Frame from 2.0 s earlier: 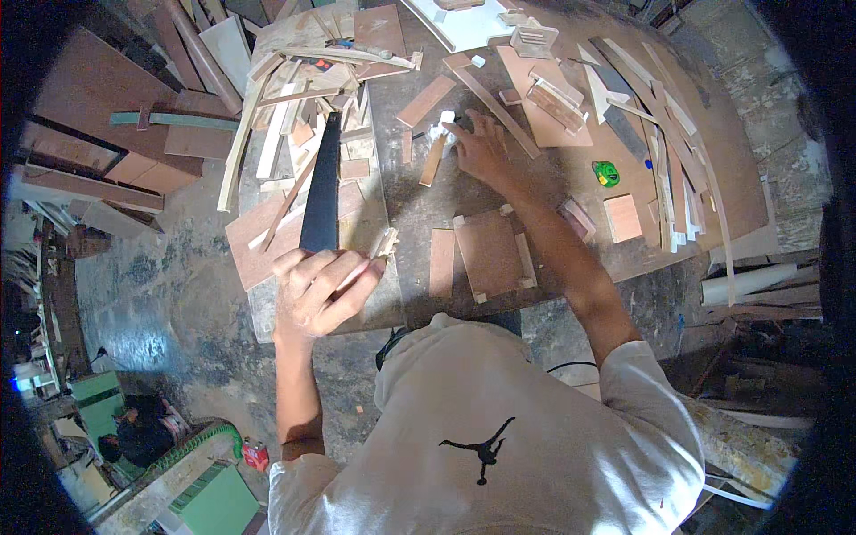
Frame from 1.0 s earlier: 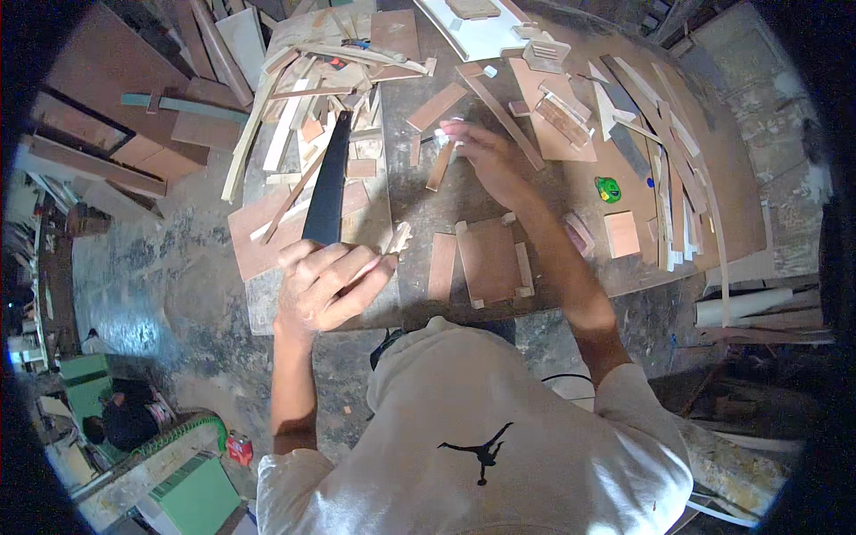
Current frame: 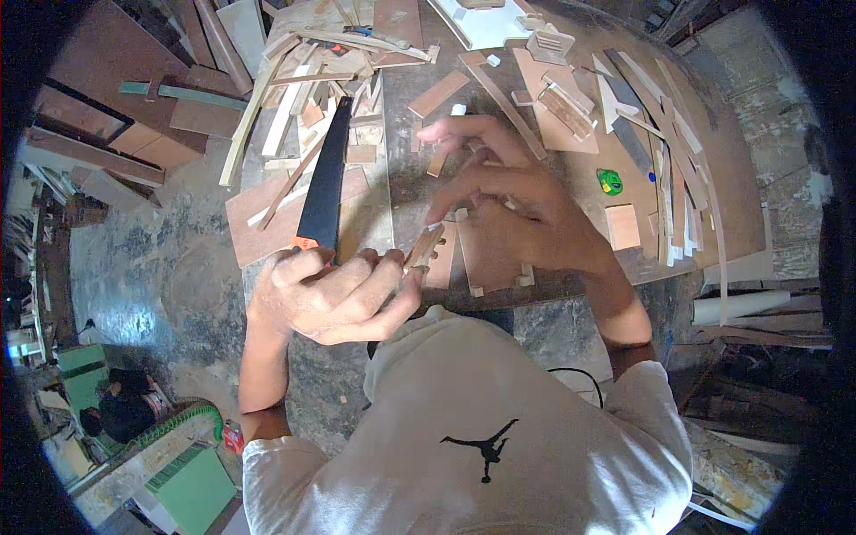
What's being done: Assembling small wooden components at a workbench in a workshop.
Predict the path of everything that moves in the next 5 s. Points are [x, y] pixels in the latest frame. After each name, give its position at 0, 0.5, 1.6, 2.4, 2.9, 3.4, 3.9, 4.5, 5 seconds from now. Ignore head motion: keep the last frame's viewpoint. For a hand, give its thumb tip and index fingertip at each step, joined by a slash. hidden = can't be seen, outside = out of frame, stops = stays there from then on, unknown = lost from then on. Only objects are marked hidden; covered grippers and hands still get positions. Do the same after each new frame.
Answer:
small notched wooden ladder piece: [424, 247] [420, 256] [425, 267] [424, 270] [421, 265] [428, 262] [410, 254] [376, 207] [373, 210]
left hand: [387, 268]/[411, 292] [380, 275]/[410, 298] [381, 285]/[415, 309] [379, 290]/[411, 310] [383, 280]/[411, 302] [386, 283]/[414, 304] [385, 272]/[367, 282] [365, 221]/[342, 195] [369, 224]/[354, 199]
right hand: [476, 208]/[446, 216] [499, 213]/[448, 222] [500, 220]/[441, 230] [497, 234]/[443, 247] [504, 247]/[435, 250] [502, 243]/[440, 238] [512, 232]/[467, 172] [439, 300]/[414, 198] [451, 311]/[400, 210]

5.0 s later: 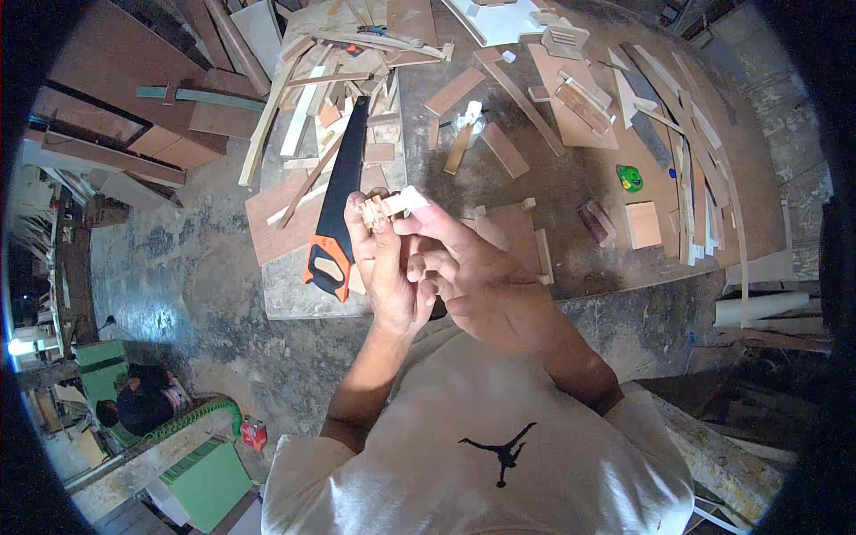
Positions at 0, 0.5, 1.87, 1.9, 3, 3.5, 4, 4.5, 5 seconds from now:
small notched wooden ladder piece: [385, 207] [385, 205] [390, 211] [391, 211] [447, 254] [458, 253] [472, 262] [479, 254] [482, 255]
left hand: [381, 221]/[367, 197] [383, 218]/[365, 194] [384, 223]/[367, 201] [383, 222]/[366, 201] [405, 262]/[402, 295] [405, 252]/[432, 302] [383, 251]/[454, 292] [415, 248]/[458, 291] [414, 250]/[460, 278]
right hand: [458, 308]/[409, 207] [441, 293]/[411, 201] [485, 246]/[420, 208] [486, 243]/[420, 207] [503, 271]/[460, 219] [540, 244]/[494, 208] [536, 254]/[485, 234] [547, 244]/[504, 224] [556, 241]/[518, 220]

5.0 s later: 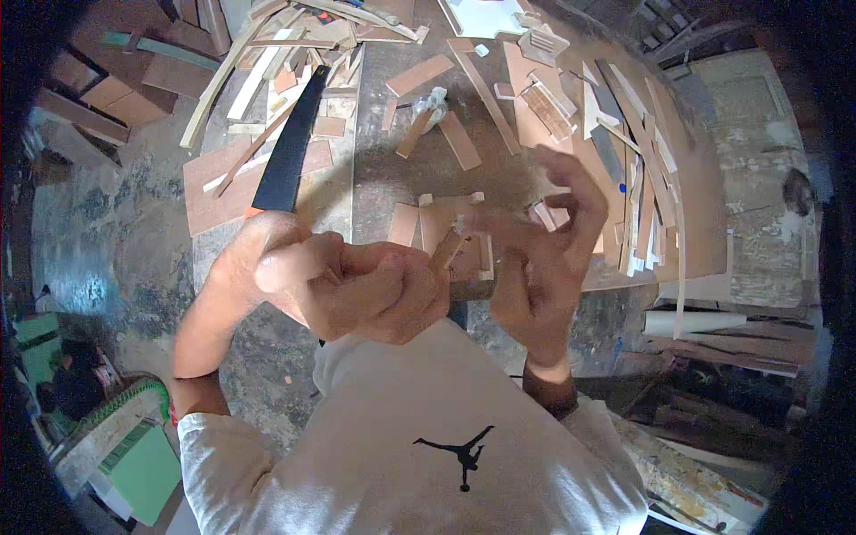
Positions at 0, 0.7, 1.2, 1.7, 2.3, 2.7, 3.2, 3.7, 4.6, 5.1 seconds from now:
small notched wooden ladder piece: [448, 247] [483, 205] [473, 213] [468, 208] [465, 209] [468, 208] [469, 207] [473, 206] stops
left hand: [371, 235]/[421, 270] [472, 209]/[472, 200] [458, 215]/[468, 202] [458, 216]/[466, 206] [456, 218]/[463, 210] [459, 218]/[465, 209] [462, 217]/[466, 208] [465, 220]/[471, 207] [463, 219]/[466, 194] [466, 228]/[473, 206]
right hand: [522, 240]/[487, 213] [545, 251]/[545, 239] [499, 240]/[501, 225] [493, 236]/[495, 218] [489, 232]/[491, 211] [482, 233]/[481, 210] [484, 233]/[485, 214] [482, 230]/[484, 208] [483, 230]/[486, 208] [482, 236]/[484, 215]

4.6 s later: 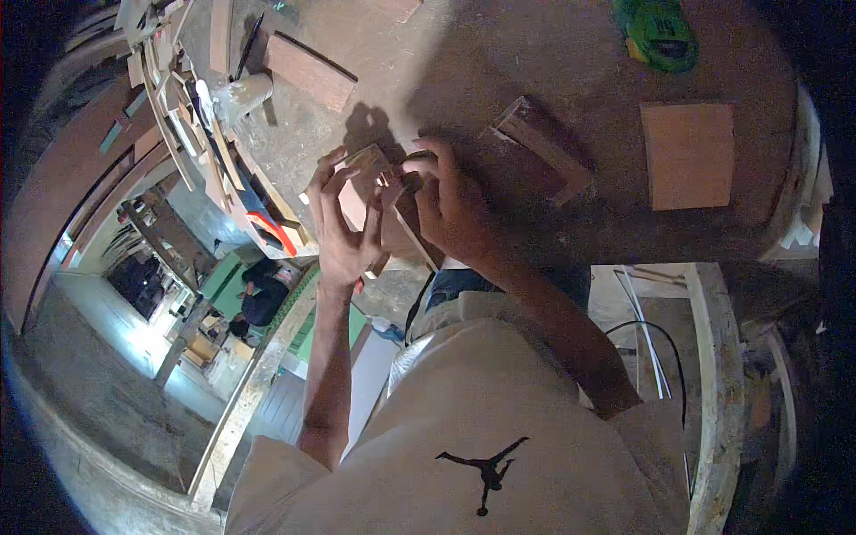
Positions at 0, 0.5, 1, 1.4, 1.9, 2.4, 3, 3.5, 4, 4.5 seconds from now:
small notched wooden ladder piece: [377, 174] [388, 174] [398, 170] [408, 169] [413, 165] stops
short rectangular plywood slat: [416, 230] [416, 230] [416, 230] [416, 230] [416, 230] [416, 230] [416, 230] [418, 234] [414, 215] [425, 215]
left hand: [372, 194]/[350, 165] [390, 195]/[376, 171] [396, 186]/[388, 169] [403, 178]/[395, 164] [408, 181]/[396, 165] [408, 181]/[398, 163] [414, 181]/[399, 159] [415, 179]/[400, 159] [410, 181]/[394, 160] [362, 225]/[341, 214]
right hand: [427, 183]/[422, 143] [437, 185]/[434, 145] [445, 176]/[443, 135] [451, 175]/[444, 130] [457, 168]/[453, 129] [456, 164]/[448, 126] [458, 163]/[447, 132] [446, 200]/[455, 159] [459, 195]/[468, 156] [438, 202]/[442, 174]

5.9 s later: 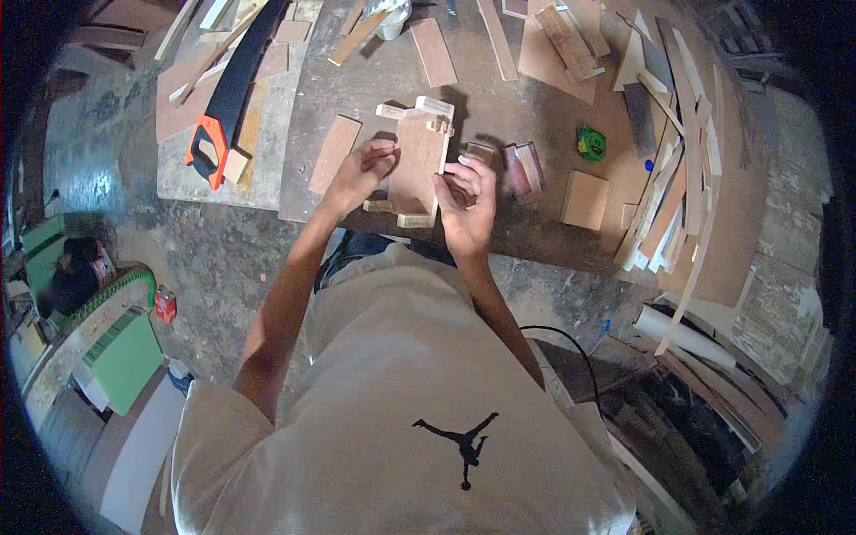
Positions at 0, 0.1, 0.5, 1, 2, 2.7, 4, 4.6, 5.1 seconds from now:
small notched wooden ladder piece: [437, 126] [432, 123] [414, 119] [401, 123] [388, 128] stops
plywood panel with four legs: [416, 162] [415, 161] [407, 160] [403, 162] [395, 162] stops
left hand: [390, 160]/[391, 147] [391, 159]/[393, 147] [388, 159]/[393, 145] [387, 151]/[388, 130] [379, 140]/[378, 120] stops
right hand: [436, 181]/[464, 159] [433, 179]/[460, 157] [417, 177]/[441, 155] [408, 176]/[430, 156] [411, 139]/[425, 124] [407, 135]/[423, 118] [406, 132]/[421, 115] stops

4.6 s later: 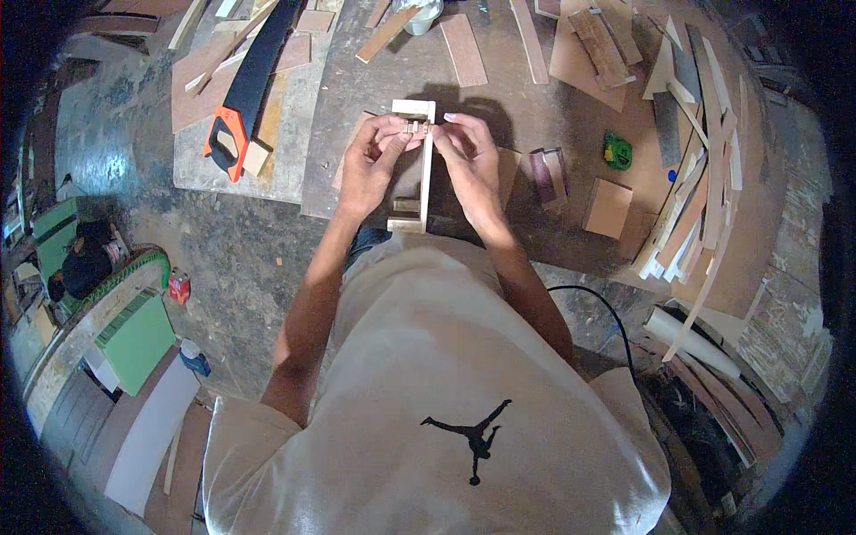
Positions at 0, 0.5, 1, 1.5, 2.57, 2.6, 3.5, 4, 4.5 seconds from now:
right hand: [432, 134]/[450, 118] [437, 132]/[447, 118] [435, 133]/[450, 118] [437, 134]/[451, 119] [446, 130]/[448, 117] [446, 130]/[448, 118] [432, 165]/[429, 136] [435, 162]/[433, 136] [439, 162]/[437, 135]

